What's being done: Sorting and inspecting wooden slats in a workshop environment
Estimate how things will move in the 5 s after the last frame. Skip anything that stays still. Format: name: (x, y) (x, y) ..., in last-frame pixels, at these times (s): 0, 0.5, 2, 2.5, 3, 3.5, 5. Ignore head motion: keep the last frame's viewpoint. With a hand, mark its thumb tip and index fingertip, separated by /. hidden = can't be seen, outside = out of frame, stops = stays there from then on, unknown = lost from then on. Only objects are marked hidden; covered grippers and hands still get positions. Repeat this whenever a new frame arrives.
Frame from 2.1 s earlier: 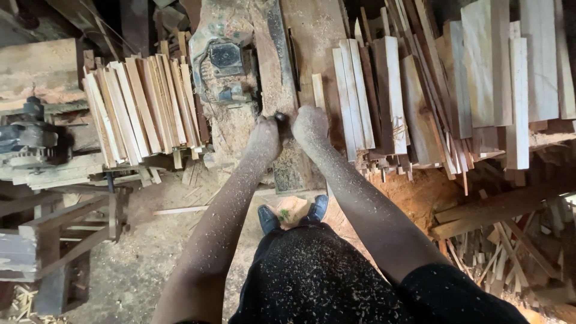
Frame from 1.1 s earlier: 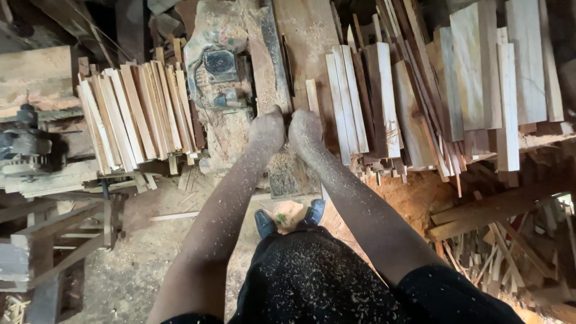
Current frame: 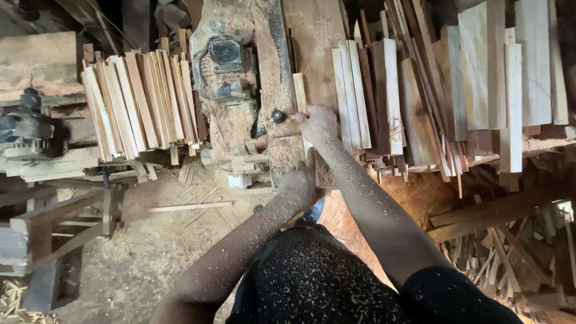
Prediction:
narrow reddish-brown slat with pale side: (305, 126) (303, 117) (299, 80) (297, 71) (310, 144) (315, 118) (301, 108)
left hand: (331, 195)/(310, 153) (311, 190)/(307, 145) (303, 137)/(303, 120) (307, 121)/(300, 90) (320, 174)/(312, 168) (330, 172)/(317, 158) (313, 171)/(304, 135)
right hand: (292, 119)/(301, 118) (292, 107)/(301, 106) (301, 95)/(307, 95) (299, 86)/(306, 85) (321, 159)/(315, 150) (308, 113)/(315, 128) (297, 106)/(303, 103)

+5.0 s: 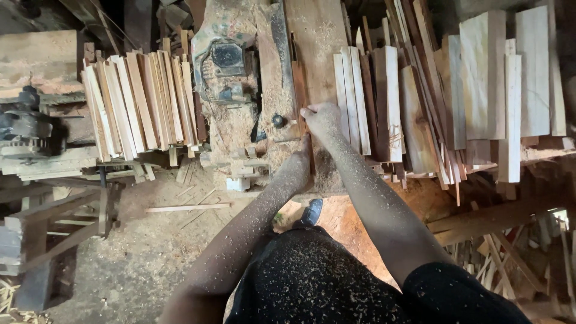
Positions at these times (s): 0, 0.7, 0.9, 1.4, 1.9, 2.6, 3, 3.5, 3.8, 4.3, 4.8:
narrow reddish-brown slat with pale side: (303, 112) (300, 85) (300, 93) (345, 115) (358, 105) (356, 97) (361, 95) (329, 93) (215, 79) (119, 81) (102, 78)
bunch of three white slats: (352, 102) (352, 102) (352, 102) (352, 102) (352, 102) (354, 94) (360, 94) (333, 90) (244, 71) (147, 78) (138, 82)
left hand: (313, 176)/(306, 139) (308, 142)/(303, 106) (309, 161)/(305, 121) (343, 153)/(329, 132) (339, 135)/(339, 125) (352, 136)/(335, 127) (363, 133)/(349, 134) (332, 135)/(320, 128) (241, 119)/(235, 115) (161, 116)/(151, 111) (153, 133)/(142, 124)
right hand: (299, 110)/(305, 108) (300, 98)/(311, 103) (301, 113)/(310, 122) (335, 133)/(344, 149) (343, 118)/(345, 122) (351, 127)/(360, 121) (360, 133)/(361, 136) (330, 138)/(331, 139) (248, 123)/(249, 124) (162, 118)/(171, 123) (161, 135)/(166, 130)

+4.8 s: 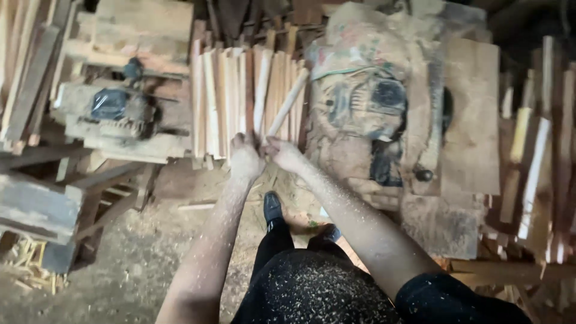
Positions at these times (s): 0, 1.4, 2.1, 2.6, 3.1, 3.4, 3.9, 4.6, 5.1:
narrow reddish-brown slat with pale side: (249, 95) (230, 94) stops
bunch of three white slats: (270, 97) (247, 98) stops
brown plank with white side: (535, 178) (535, 178) (536, 151) (542, 167) (539, 166) (547, 161) (533, 163) (521, 142) (511, 142)
wide yellow and white board: (568, 200) (568, 200) (568, 200) (568, 200) (568, 200) (568, 200) (568, 200) (568, 200) (551, 172)
left hand: (264, 149)/(252, 135) (393, 189)/(386, 181) (514, 208)/(500, 202) (546, 203)/(500, 200) (545, 202)/(513, 198) (562, 198)/(520, 196) (533, 197)/(513, 198) (536, 200)/(518, 191) (531, 202)/(525, 185)
right hand: (266, 149)/(266, 141) (392, 169)/(383, 158) (512, 191)/(518, 186) (549, 200)/(542, 198) (538, 206)/(536, 213) (561, 191)/(536, 199) (546, 185)/(527, 194) (526, 170)/(517, 170) (526, 180)/(530, 179)

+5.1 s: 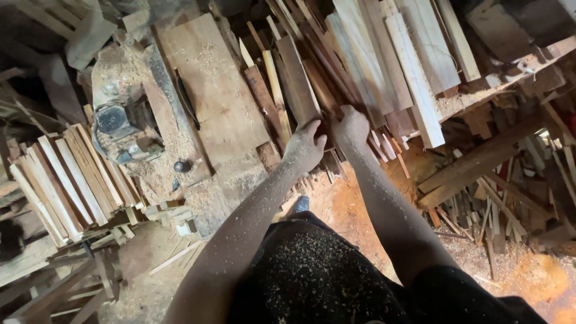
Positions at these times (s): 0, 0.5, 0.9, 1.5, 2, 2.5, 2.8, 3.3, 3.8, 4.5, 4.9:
brown plank with white side: (300, 88) (302, 102) stops
wide yellow and white board: (326, 99) (340, 93) (298, 123) (255, 171) (255, 187) (249, 189) (250, 181) (243, 178) (248, 181) (254, 178) (258, 178)
left hand: (325, 136)/(319, 122) (317, 133)/(309, 123) (295, 161)/(294, 159) (228, 204)/(236, 204) (171, 166)/(181, 167) (217, 179)/(230, 175) (216, 173)/(236, 167) (209, 188)/(231, 184) (251, 219)/(236, 186) (284, 236)/(249, 205) (268, 235)/(236, 214)
right hand: (331, 113)/(340, 109) (347, 99)/(349, 104) (309, 121)/(308, 119) (247, 173)/(259, 167) (252, 187)/(256, 194) (241, 187)/(238, 179) (244, 182)/(251, 176) (243, 173)/(250, 161) (217, 194)/(250, 191) (242, 182)/(233, 193) (243, 173)/(253, 165)

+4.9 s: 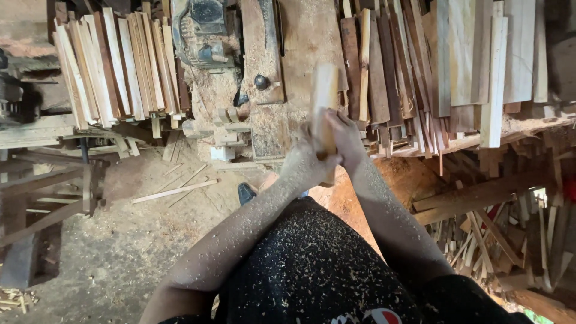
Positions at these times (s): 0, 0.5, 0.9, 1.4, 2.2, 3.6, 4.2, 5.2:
wide yellow and white board: (325, 121) (348, 71) (318, 115) (300, 110) (297, 97) (293, 63) (293, 55) (291, 33)
left hand: (349, 162)/(313, 138) (355, 50)/(335, 62) (314, 148)/(305, 137) (305, 164)/(290, 142) (302, 162)/(290, 123) (288, 132)/(288, 96) (292, 121)/(288, 92) (289, 78)/(290, 73)
right hand: (323, 107)/(326, 107) (335, 102)/(342, 90) (324, 105)/(323, 105) (298, 105)/(307, 101) (296, 95)/(302, 92) (296, 71)/(301, 71) (299, 86)/(302, 80) (296, 60)/(303, 57)

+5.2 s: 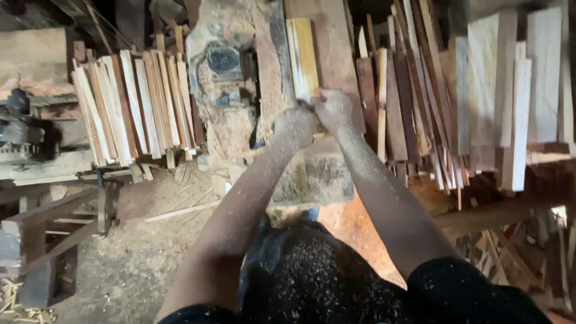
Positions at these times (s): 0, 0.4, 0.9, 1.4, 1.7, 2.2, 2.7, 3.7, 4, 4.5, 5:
wide yellow and white board: (305, 75) (314, 146) (330, 119) (313, 152) (313, 148) (311, 135) (308, 111) (333, 137) (337, 136) (359, 127) (312, 154)
thin white wood strip: hidden hidden hidden hidden hidden hidden hidden (320, 135) (320, 136) (339, 114) (344, 116)
left hand: (305, 121)/(306, 116) (313, 181)/(308, 178) (326, 182)/(322, 161) (327, 222)/(305, 177) (320, 217)/(306, 173) (315, 206)/(305, 164) (308, 175)/(301, 138) (321, 184)/(316, 152) (324, 168)/(317, 154) (338, 150)/(330, 149) (313, 188)/(304, 178)
right hand: (309, 98)/(317, 93) (330, 168)/(327, 163) (332, 115)/(331, 124) (314, 140)/(321, 138) (313, 139)/(318, 136) (308, 126)/(315, 124) (308, 102)/(313, 101) (337, 131)/(344, 129) (324, 144)/(345, 139) (344, 132)/(360, 132) (304, 154)/(317, 158)

